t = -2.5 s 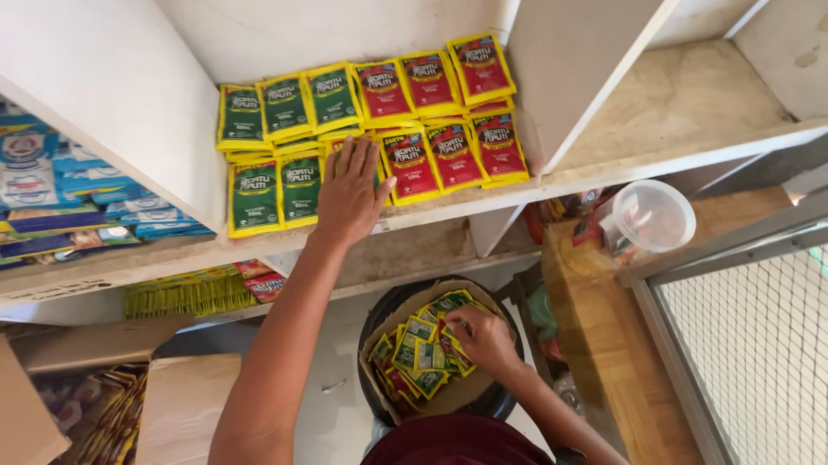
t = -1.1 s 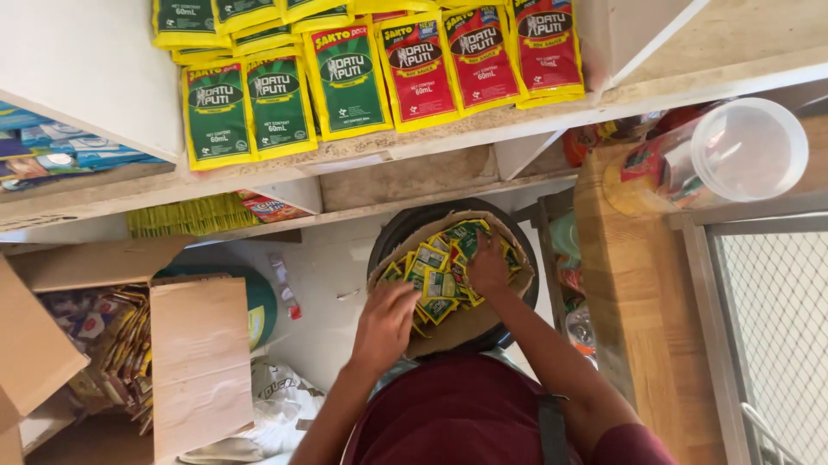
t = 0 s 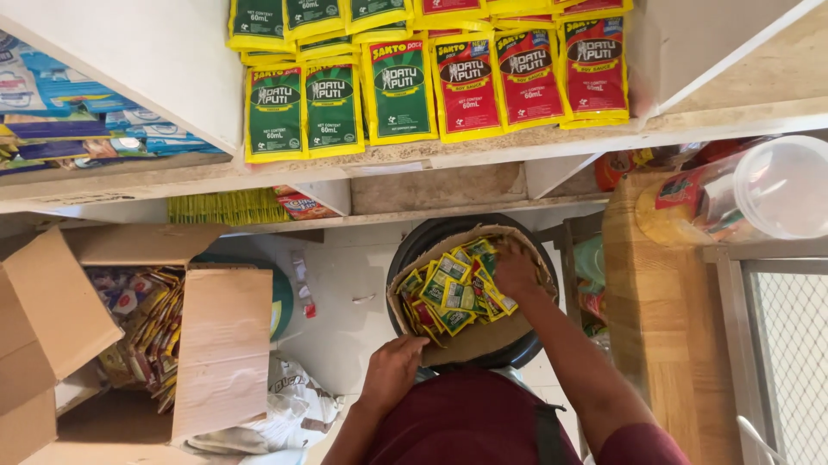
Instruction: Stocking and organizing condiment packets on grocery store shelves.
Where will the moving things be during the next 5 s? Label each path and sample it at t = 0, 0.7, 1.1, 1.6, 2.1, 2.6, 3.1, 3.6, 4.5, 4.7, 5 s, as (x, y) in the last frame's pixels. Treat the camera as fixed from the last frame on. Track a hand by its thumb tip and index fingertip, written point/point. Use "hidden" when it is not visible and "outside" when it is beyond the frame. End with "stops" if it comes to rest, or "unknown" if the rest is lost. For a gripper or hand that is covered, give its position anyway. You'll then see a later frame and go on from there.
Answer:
green Datu Puti vinegar sachet: hidden (486, 276) (483, 275) (477, 281) (465, 268) (399, 195) (359, 95) (361, 93) (326, 94) stops
left hand: (418, 351)/(424, 341) (476, 302)/(474, 284) (470, 288)/(472, 269) (466, 279)/(462, 237) (450, 282)/(453, 277) (369, 208)/(361, 189) (327, 100)/(322, 97) (322, 99)/(320, 83) (369, 103)/(352, 57) (365, 100)/(346, 62) (373, 121)/(354, 79)
right hand: (499, 275)/(496, 258) (523, 290)/(527, 271) (507, 305)/(524, 266) (477, 307)/(473, 288) (482, 279)/(479, 277) (424, 196)/(426, 203) (371, 98)/(385, 104) (369, 102)/(384, 100) (461, 292)/(464, 284) (489, 296)/(492, 287) (506, 295)/(506, 289)

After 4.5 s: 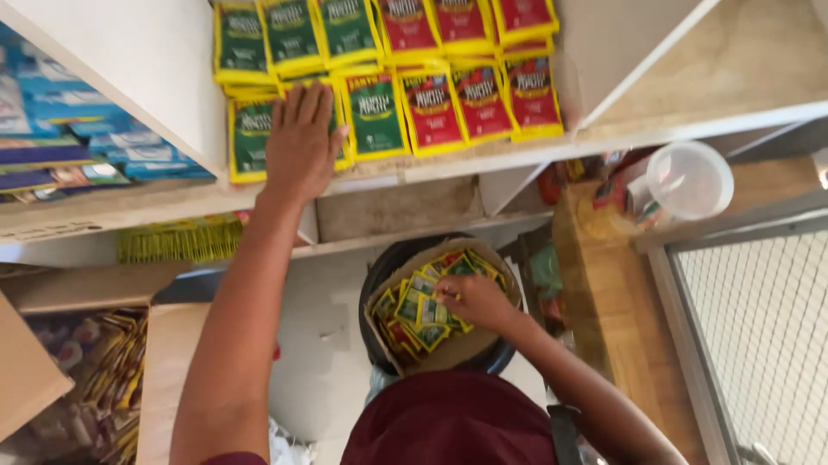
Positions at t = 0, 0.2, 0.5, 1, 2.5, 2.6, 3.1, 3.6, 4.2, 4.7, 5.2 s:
green Datu Puti vinegar sachet: hidden hidden hidden hidden hidden hidden (449, 311) (435, 284) (315, 210) (246, 138) (241, 143)
left hand: (344, 131)/(327, 93) (342, 128)/(323, 96) (352, 144)/(333, 109) (417, 325)/(426, 308) unknown
right hand: (438, 299)/(439, 292) (463, 299)/(465, 292) (477, 301)/(476, 296) (467, 304)/(473, 291) unknown

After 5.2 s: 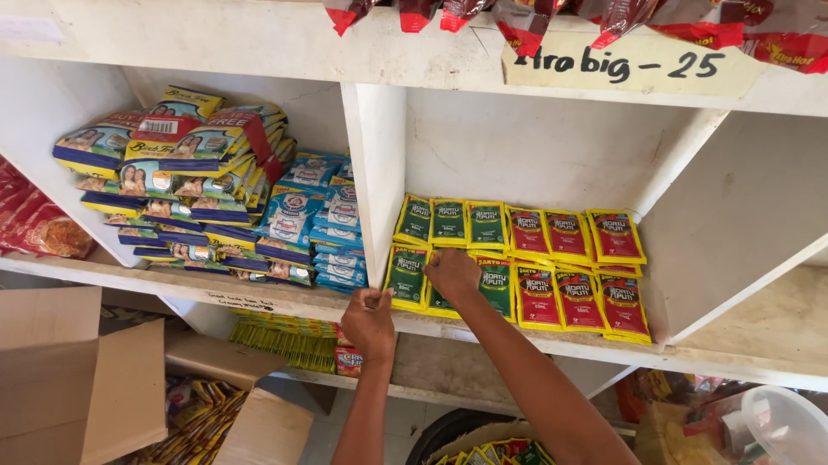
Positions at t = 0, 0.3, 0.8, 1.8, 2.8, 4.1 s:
green Datu Puti vinegar sachet: hidden hidden hidden hidden outside (497, 437)
left hand: (390, 289)/(380, 296) (387, 295)/(375, 304) (432, 371)/(424, 378) outside outside outside/(482, 427)
right hand: (422, 268)/(431, 270) (422, 274)/(437, 273) (520, 365)/(529, 365) outside outside (515, 440)/(505, 438)

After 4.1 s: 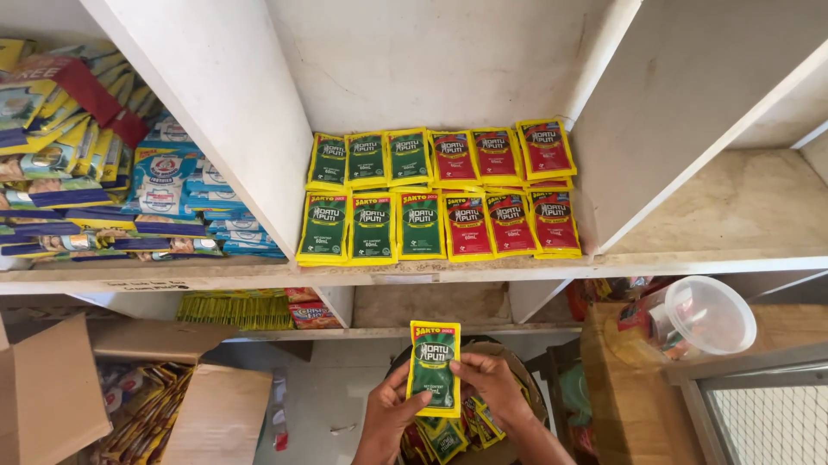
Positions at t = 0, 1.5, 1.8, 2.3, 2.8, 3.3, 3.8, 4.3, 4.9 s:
green Datu Puti vinegar sachet: (435, 368) (344, 168) (339, 168) (339, 170) (327, 154) stops
green Datu Puti vinegar sachet: hidden hidden hidden hidden hidden (434, 390) (434, 390) (427, 388) (439, 373)
left hand: (430, 395)/(422, 360) (339, 204)/(335, 189) (339, 201)/(322, 186) (342, 201)/(329, 181) (389, 308)/(391, 287) (414, 410)/(421, 399) (395, 436)/(402, 427) (401, 439)/(407, 431) (437, 388)/(440, 370)
right hand: (453, 367)/(445, 366) (359, 165)/(363, 165) (350, 168)/(364, 152) (350, 184)/(345, 170) (448, 251)/(440, 239) (491, 393)/(488, 396) (447, 418)/(439, 394) (437, 414)/(435, 391) (478, 422)/(470, 413)

